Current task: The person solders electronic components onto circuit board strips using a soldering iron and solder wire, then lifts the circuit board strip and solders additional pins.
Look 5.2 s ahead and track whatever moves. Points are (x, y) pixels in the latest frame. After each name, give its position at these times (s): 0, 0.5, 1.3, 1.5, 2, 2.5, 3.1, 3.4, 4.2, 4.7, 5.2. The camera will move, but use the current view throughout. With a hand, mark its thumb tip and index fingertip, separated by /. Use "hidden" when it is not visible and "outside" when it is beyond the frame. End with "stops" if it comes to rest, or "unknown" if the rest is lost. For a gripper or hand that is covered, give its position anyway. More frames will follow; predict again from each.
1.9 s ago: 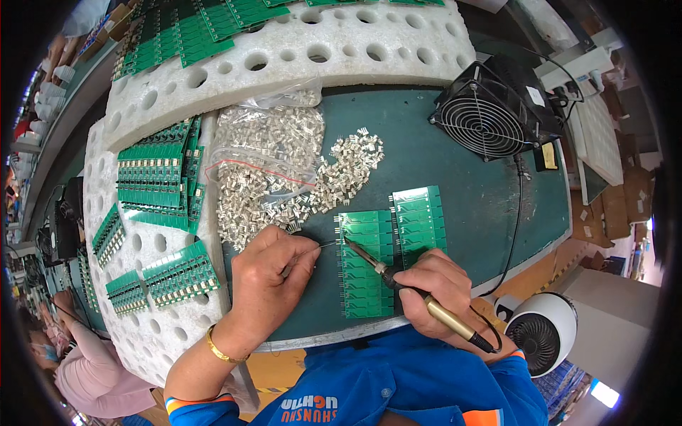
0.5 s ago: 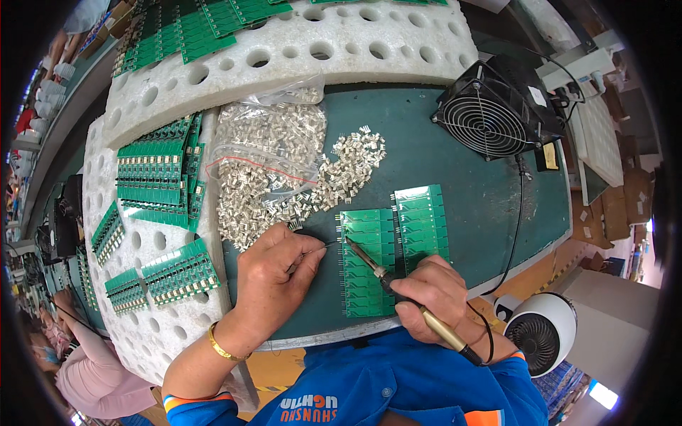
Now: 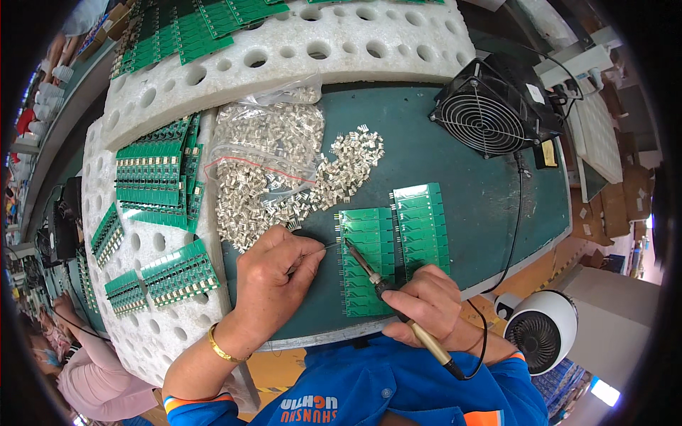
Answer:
thin solder wire: (328, 245) (329, 245) (325, 245) (326, 248) (327, 251) (331, 252) (330, 254) (332, 256) stops
left hand: (319, 255)/(319, 251) (319, 253)/(319, 249) (316, 254)/(316, 251) (316, 257)/(309, 256) (322, 259)/(313, 256) (324, 260)/(316, 260) (324, 258)/(318, 260) (323, 262)/(319, 265) (325, 267)/(317, 268) (327, 265)/(321, 265) (328, 266)/(322, 266)
right hand: (374, 334)/(385, 293) (368, 337)/(382, 298) (382, 336)/(394, 300) (384, 335)/(394, 301) (385, 317)/(393, 298) (388, 312)/(392, 296) (389, 309)/(391, 296) (390, 307)/(393, 294) (377, 335)/(388, 304) unknown

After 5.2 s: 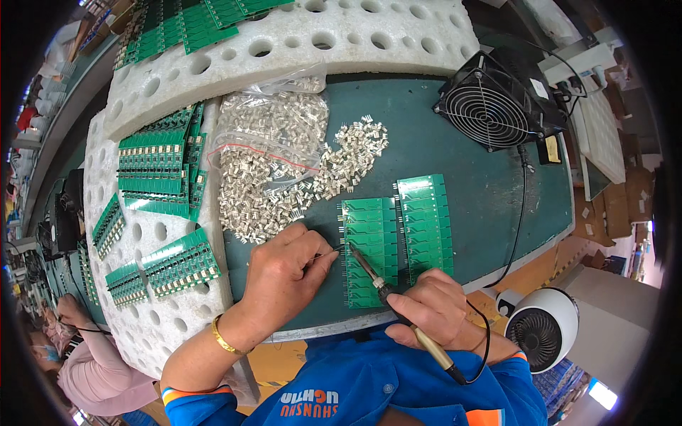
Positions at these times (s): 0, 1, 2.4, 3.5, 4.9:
soldering iron with gold handle: (408, 323) (423, 321) (428, 310) (419, 317) (412, 327)
thin solder wire: (339, 249) (322, 249) (326, 266) (332, 265) (339, 266)
left hand: (331, 257)/(325, 257) (317, 254)/(307, 255) (321, 273)/(314, 282) (328, 272)/(323, 278) (334, 274)/(327, 279)
right hand: (376, 334)/(388, 299) (394, 335)/(403, 296) (401, 324)/(407, 293) (389, 321)/(397, 296) (384, 335)/(395, 302)

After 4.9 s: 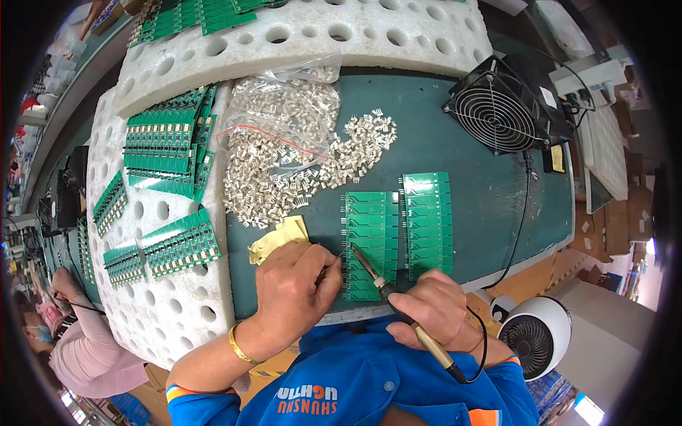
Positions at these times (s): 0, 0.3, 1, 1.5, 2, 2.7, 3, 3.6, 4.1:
soldering iron with gold handle: (409, 322) (404, 327) (402, 329) (404, 328) (404, 326) (404, 325) (407, 327) (412, 317) (420, 306)
left hand: (335, 264)/(327, 268) (333, 262)/(326, 268) (333, 259)/(324, 264) (330, 257)/(323, 264) (331, 258)/(323, 264) (330, 256)/(324, 262) stops
right hand: (380, 328)/(394, 295) (369, 335)/(388, 300) (369, 332)/(385, 300) (375, 326)/(387, 303) (373, 325)/(386, 300) (377, 320)/(387, 299) (380, 321)/(391, 300) (385, 311)/(394, 292) (397, 296)/(400, 287)

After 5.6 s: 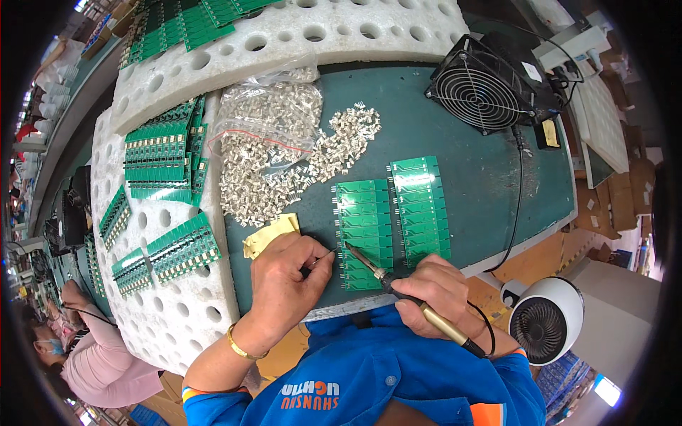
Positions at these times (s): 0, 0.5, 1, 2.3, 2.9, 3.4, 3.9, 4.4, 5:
soldering iron with gold handle: (417, 301) (412, 308) (410, 311) (405, 320) (403, 322) (406, 322) (403, 323) (402, 325) (416, 310)
right hand: (391, 301)/(399, 283) (382, 310)/(391, 287) (382, 311)/(390, 290) (372, 333)/(386, 297) (371, 334)/(385, 298) (375, 330)/(387, 298) (371, 334)/(385, 298) (369, 335)/(383, 299) (386, 319)/(398, 291)

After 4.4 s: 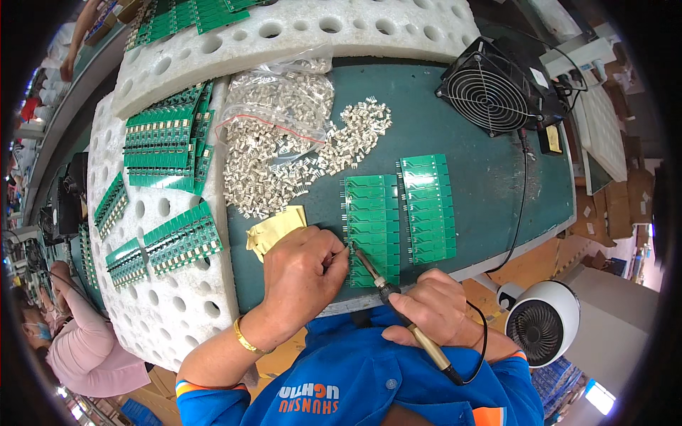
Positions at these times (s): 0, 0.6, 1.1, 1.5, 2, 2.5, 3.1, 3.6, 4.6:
soldering iron with gold handle: (408, 323) (423, 307) (427, 294) (432, 288) (447, 288) (451, 276) (440, 292) (430, 303) (423, 308)
thin solder wire: (348, 247) (334, 243) (332, 241) (332, 240) (321, 232) (319, 233) (333, 260) (335, 262) (346, 259)
left hand: (341, 250)/(335, 253) (325, 249)/(318, 252) (325, 249)/(318, 251) (327, 245)/(319, 248) (313, 236)/(310, 239) (312, 239)/(308, 242) (326, 269)/(319, 274) (333, 270)/(325, 273) (341, 264)/(336, 268)
right hand: (374, 333)/(390, 296) (392, 316)/(405, 288) (403, 290)/(408, 278) (407, 283)/(410, 273) (425, 286)/(428, 275) (430, 279)/(434, 262) (420, 313)/(419, 281) (404, 315)/(410, 287) (398, 317)/(407, 288)

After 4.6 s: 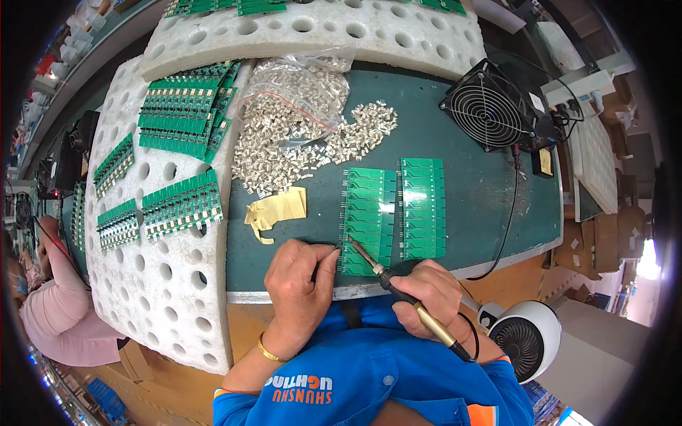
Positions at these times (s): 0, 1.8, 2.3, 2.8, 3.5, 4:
soldering iron with gold handle: (411, 300) (396, 318) (394, 320) (393, 320) (404, 319) (408, 317)
thin solder wire: (339, 248) (342, 254) (341, 253) (342, 251) (327, 251) (326, 259)
left hand: (334, 253)/(329, 255) (337, 259)/(334, 258) (335, 258)/(332, 257) (337, 257)/(334, 256) (322, 258)/(317, 259) (323, 265)/(313, 271)
right hand: (386, 307)/(396, 279) (367, 327)/(383, 293) (364, 331)/(381, 296) (364, 330)/(381, 296) (375, 329)/(391, 296) (382, 331)/(394, 295)

